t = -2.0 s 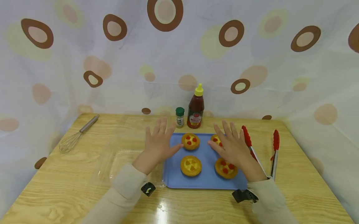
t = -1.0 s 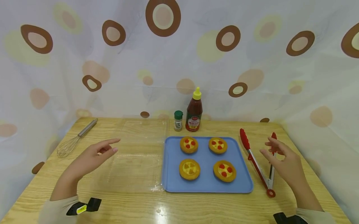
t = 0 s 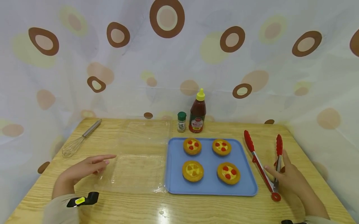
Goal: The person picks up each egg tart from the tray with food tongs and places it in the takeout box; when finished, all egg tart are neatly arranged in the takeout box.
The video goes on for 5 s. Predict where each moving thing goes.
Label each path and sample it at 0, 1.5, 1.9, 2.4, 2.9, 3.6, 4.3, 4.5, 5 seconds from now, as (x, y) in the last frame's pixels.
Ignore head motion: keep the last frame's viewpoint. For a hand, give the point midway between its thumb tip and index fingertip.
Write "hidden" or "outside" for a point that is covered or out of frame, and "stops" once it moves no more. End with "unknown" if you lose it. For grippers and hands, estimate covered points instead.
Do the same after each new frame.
red-tipped food tongs: (261, 167) (264, 160) (261, 156) (248, 163) (236, 163) (223, 161) (218, 160) stops
right hand: (276, 155) (272, 163) (271, 151) (258, 154) (244, 155) (229, 154) (223, 152) (222, 152) (220, 153)

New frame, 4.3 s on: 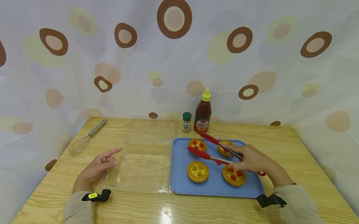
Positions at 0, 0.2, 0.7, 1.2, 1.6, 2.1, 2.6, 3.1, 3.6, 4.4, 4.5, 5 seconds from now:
red-tipped food tongs: (223, 161) (222, 161) (220, 161) (222, 162) (220, 159) (203, 162) (183, 164) (165, 168) (161, 169) (159, 172) (159, 172) (164, 171)
egg tart with red fruit: (197, 146) (197, 146) (197, 146) (197, 145) (192, 141) (173, 144) (153, 151) (138, 158) (136, 159) stops
right hand: (228, 154) (227, 154) (225, 154) (226, 156) (224, 154) (209, 155) (188, 158) (172, 161) (167, 161) (165, 163) (166, 162) (172, 161)

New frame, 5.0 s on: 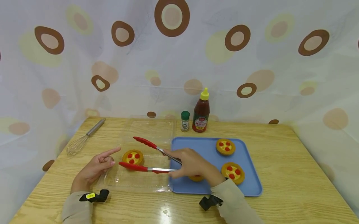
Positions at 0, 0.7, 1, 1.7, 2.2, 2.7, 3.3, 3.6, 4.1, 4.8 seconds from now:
red-tipped food tongs: (163, 170) (186, 168) (197, 168) (227, 166) (245, 164) (249, 163) (250, 164) (251, 164) (252, 163) (241, 162)
egg tart with red fruit: (225, 147) (225, 147) (225, 147) (225, 147) (225, 147) (225, 147) (225, 147) (226, 146) (226, 145) (210, 143)
right hand: (170, 160) (193, 157) (204, 158) (236, 158) (252, 157) (256, 157) (257, 157) (257, 157) (257, 157) (246, 157)

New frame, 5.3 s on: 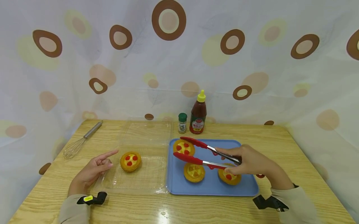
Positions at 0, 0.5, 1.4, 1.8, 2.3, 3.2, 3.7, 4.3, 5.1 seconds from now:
red-tipped food tongs: (217, 165) (195, 166) (178, 166) (177, 166) (176, 165) (179, 168) (189, 169) (212, 176) (226, 189)
egg tart with red fruit: (183, 149) (163, 154) (152, 159) stops
right hand: (223, 158) (201, 159) (183, 158) (182, 158) (181, 158) (185, 159) (196, 158) (218, 164) (230, 176)

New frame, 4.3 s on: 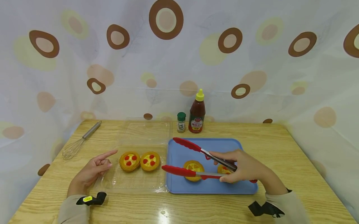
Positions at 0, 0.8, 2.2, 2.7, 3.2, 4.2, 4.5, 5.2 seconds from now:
red-tipped food tongs: (211, 175) (225, 187) (223, 182) (226, 177) (213, 173) (168, 177) (163, 177) (156, 179)
egg tart with yellow fruit: (194, 170) (194, 170) (193, 170) (194, 162) (179, 159) (138, 171) (134, 172) (128, 175)
right hand: (217, 163) (229, 174) (226, 173) (230, 169) (219, 165) (175, 168) (170, 168) (162, 170)

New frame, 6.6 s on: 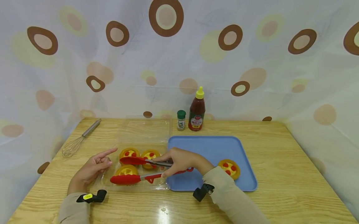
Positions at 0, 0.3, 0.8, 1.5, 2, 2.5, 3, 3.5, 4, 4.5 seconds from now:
red-tipped food tongs: (154, 176) (157, 175) (168, 176) (197, 173) (224, 175) (243, 181) (253, 191) (257, 192) (255, 190) (239, 181)
egg tart with red fruit: (229, 169) (229, 169) (229, 169) (229, 169) (229, 169) (229, 169) (229, 169) (229, 168) (226, 167) (207, 160)
right hand: (162, 167) (165, 166) (176, 165) (204, 163) (230, 165) (249, 172) (259, 180) (262, 184) (260, 181) (245, 173)

